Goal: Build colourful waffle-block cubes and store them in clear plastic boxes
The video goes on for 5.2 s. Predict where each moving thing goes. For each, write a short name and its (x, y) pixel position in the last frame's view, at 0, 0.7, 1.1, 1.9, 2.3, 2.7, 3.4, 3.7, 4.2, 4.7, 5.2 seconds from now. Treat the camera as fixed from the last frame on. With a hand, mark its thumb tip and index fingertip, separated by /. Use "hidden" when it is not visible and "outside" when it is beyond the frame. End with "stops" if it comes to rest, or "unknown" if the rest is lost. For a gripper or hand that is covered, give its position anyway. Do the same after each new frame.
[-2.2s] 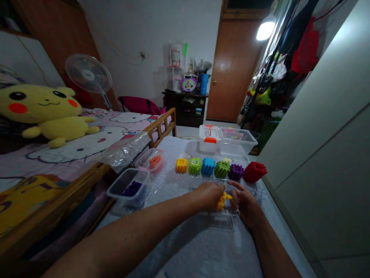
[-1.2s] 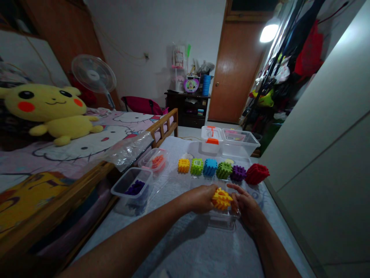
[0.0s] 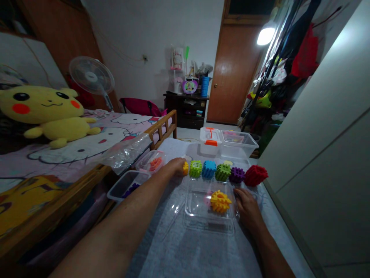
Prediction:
yellow waffle-block cube: (184, 168) (192, 167) (203, 197) (204, 202) stops
thin clear container lid: (170, 210) (170, 210) (170, 210) (170, 210) (170, 210) (160, 211) (157, 215) (158, 210) (193, 171) (219, 198) (213, 199)
left hand: (183, 177)/(185, 168) (187, 176)/(191, 166) (197, 204)/(203, 194) (201, 211)/(211, 191) (178, 207)/(184, 190) (179, 213)/(175, 194) (171, 210)/(176, 207) (168, 200)/(172, 195) (178, 182)/(177, 180) (220, 206)/(210, 207) (192, 192)/(190, 187)
right hand: (236, 198)/(231, 191) (236, 193)/(233, 184) (229, 198)/(226, 189) (228, 198)/(226, 188) (234, 194)/(230, 185) (233, 194)/(230, 186) (233, 195)/(230, 186) (232, 195)/(230, 186) (239, 193)/(239, 183) (242, 194)/(240, 183) (236, 192)/(235, 185)

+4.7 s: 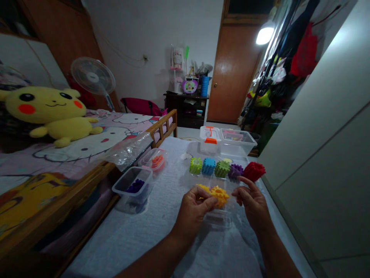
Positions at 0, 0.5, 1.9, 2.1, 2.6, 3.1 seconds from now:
thin clear container lid: (217, 188) (212, 191) (210, 192) stops
left hand: (218, 198)/(209, 199) (192, 186)/(190, 182) (191, 191)/(190, 188) (191, 190)/(191, 188) (191, 189)/(188, 192) (192, 191)/(188, 195)
right hand: (240, 188)/(238, 178) (234, 187)/(234, 181) (231, 194)/(230, 188) (231, 194)/(229, 188) (230, 193)/(229, 187) (230, 193)/(228, 185)

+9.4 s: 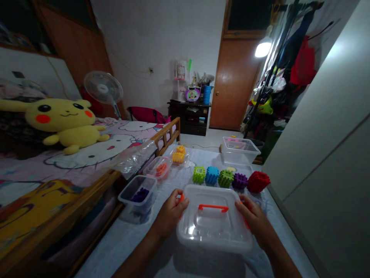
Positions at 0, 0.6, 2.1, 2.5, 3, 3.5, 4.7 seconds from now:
clear box with orange latches: (213, 226) (214, 223) (197, 219) (196, 218) (203, 221) (207, 221) (207, 221)
clear lid with orange handle: (213, 215) (210, 214) (270, 213) (257, 222) (264, 214) stops
left hand: (190, 198)/(188, 198) (181, 197)/(184, 197) (170, 200)/(170, 194) (170, 201)/(170, 194) (175, 200)/(175, 195) (171, 190)/(169, 184) (199, 183)/(203, 173)
right hand: (233, 202)/(230, 199) (242, 206)/(235, 201) (286, 214)/(281, 210) (262, 217)/(255, 215) (243, 200)/(239, 195) (251, 194)/(243, 193) (246, 198)/(241, 197)

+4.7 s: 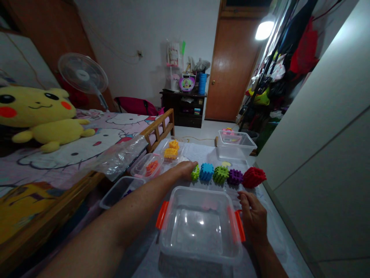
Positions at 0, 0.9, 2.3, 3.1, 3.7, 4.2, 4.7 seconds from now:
green waffle cube with white window: (195, 172) (191, 161) (215, 225) stops
left hand: (193, 180)/(197, 170) (189, 173)/(194, 155) (205, 254)/(212, 214) (202, 185)/(211, 159) (203, 184)/(213, 163) stops

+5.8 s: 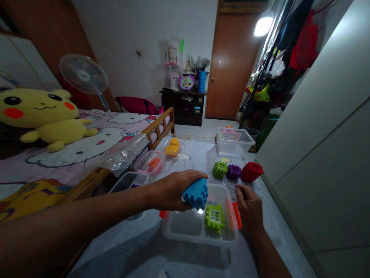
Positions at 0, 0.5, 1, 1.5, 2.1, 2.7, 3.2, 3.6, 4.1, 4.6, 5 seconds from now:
blue waffle-block prism: (195, 194) (197, 214) (199, 212) (198, 210) (194, 211) (201, 214) (198, 210) (193, 212) stops
left hand: (191, 209)/(208, 180) (185, 224)/(202, 206) (190, 224)/(205, 203) (191, 221)/(196, 205) (186, 220)/(193, 206) (197, 238)/(206, 203) (194, 223)/(199, 208) (186, 223)/(193, 207) (187, 224)/(196, 205) (191, 225)/(196, 206) (190, 228)/(197, 204)

